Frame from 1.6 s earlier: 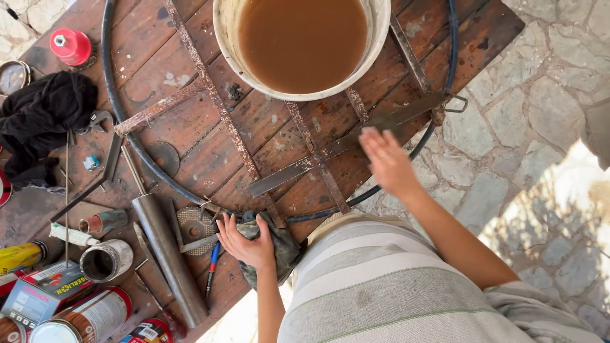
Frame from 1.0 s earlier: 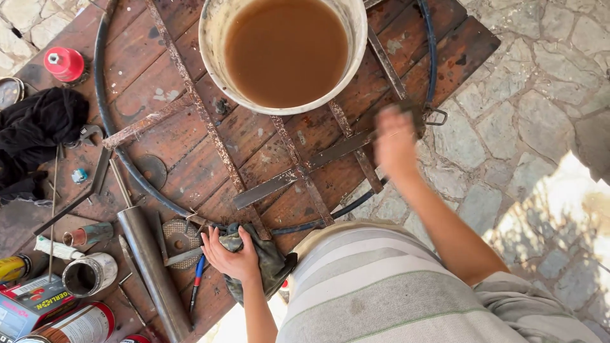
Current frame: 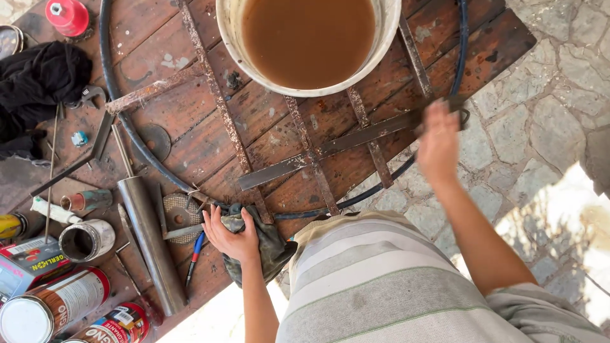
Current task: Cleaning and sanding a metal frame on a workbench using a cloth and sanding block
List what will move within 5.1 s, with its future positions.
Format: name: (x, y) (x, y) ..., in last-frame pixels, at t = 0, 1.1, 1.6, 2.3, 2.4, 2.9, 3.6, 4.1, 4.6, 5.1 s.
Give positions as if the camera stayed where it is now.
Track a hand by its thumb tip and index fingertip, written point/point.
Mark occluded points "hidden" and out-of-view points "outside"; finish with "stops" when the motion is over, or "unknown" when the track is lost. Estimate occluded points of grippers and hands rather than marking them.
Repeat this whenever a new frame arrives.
dark sandpaper piece: (442, 114) (391, 130) (377, 132) (406, 130) (371, 146) (403, 125) (418, 126) (415, 115) (295, 159) (260, 178)
left hand: (241, 209)/(218, 207) (243, 212)/(217, 209) (240, 212)/(216, 210) (239, 214)/(216, 211) (241, 213)/(217, 211) (241, 213)/(217, 210) (241, 211)/(217, 209) (240, 210)/(216, 208) (240, 212)/(212, 212) (226, 221)/(213, 214)
right hand: (401, 138)/(400, 110) (378, 150)/(381, 127) (352, 155)/(353, 134) (377, 146)/(380, 124) (357, 163)/(357, 140) (385, 143)/(388, 123) (399, 143)/(401, 122) (382, 134)/(389, 113) (288, 182)/(279, 162) (265, 197)/(250, 180)

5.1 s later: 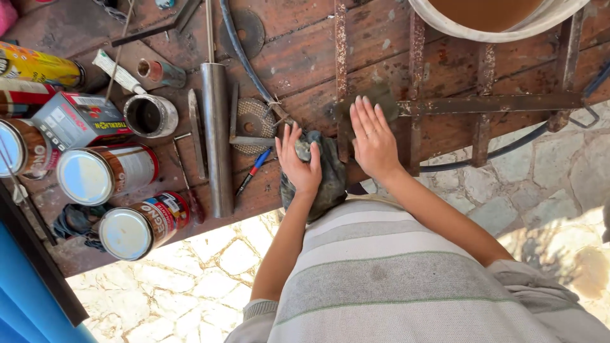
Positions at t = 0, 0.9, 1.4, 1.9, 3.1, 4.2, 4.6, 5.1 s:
dark sandpaper piece: (367, 108) (407, 113) (351, 114) (352, 122) (430, 112) (543, 115) (558, 113) (494, 110)
left hand: (313, 141)/(301, 130) (278, 146)/(287, 150) (281, 147)/(287, 157) (281, 149)/(285, 161) (282, 142)/(286, 159) stops
right hand: (361, 130)/(358, 106) (378, 125)/(388, 104) (342, 128)/(347, 105) (343, 139)/(344, 116) (418, 124)/(428, 99) (482, 125)/(505, 98) (514, 119)/(538, 99) (477, 120)/(500, 96)

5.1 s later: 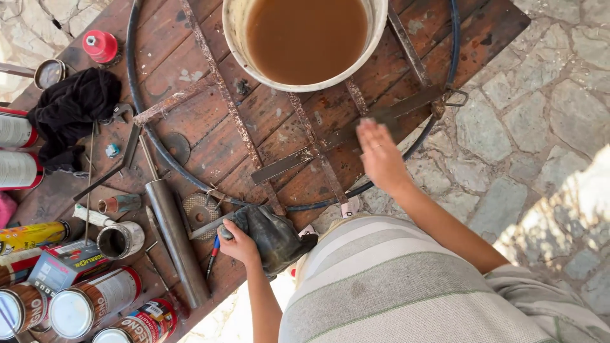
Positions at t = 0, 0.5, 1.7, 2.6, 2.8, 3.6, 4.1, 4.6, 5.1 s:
dark sandpaper piece: (377, 128) (396, 112) (375, 110) (422, 96) (409, 112) (373, 130) (349, 123) (372, 116) (365, 135)
right hand: (371, 140)/(374, 117) (377, 131)/(379, 109) (367, 129)/(366, 110) (398, 109)/(406, 90) (396, 123)/(396, 100) (368, 143)/(364, 124) (339, 142)/(340, 122) (351, 134)/(351, 114) (345, 156)/(345, 136)

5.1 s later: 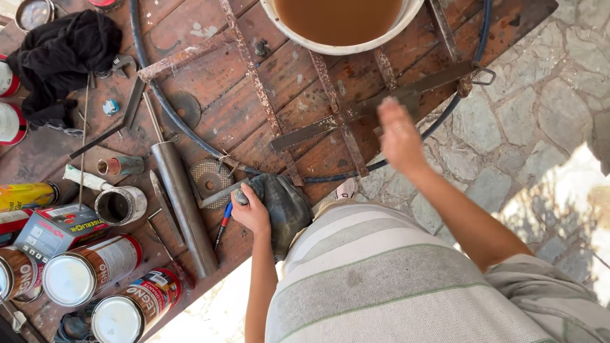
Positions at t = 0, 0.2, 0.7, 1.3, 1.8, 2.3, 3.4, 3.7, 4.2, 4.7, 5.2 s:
dark sandpaper piece: (396, 105) (361, 101) (414, 90) (383, 96) (442, 71) (464, 78) (450, 66) (385, 87) (376, 104) (330, 128) (294, 128)
right hand: (373, 126)/(374, 106) (353, 118)/(350, 99) (390, 106)/(393, 85) (375, 117)/(375, 94) (411, 86)/(422, 67) (436, 88)/(446, 70) (420, 77)/(429, 60) (369, 106)/(375, 85) (354, 121)/(355, 99) (324, 149)/(313, 130) (301, 150)/(286, 133)

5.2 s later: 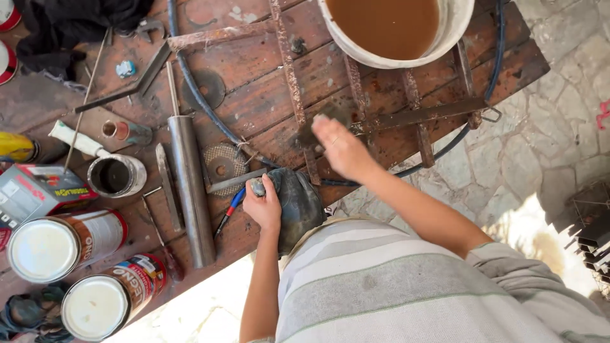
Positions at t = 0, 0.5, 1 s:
dark sandpaper piece: (324, 125) (348, 135) (307, 142)
right hand: (326, 148)/(316, 129) (338, 153)/(331, 133) (313, 159)/(302, 144)

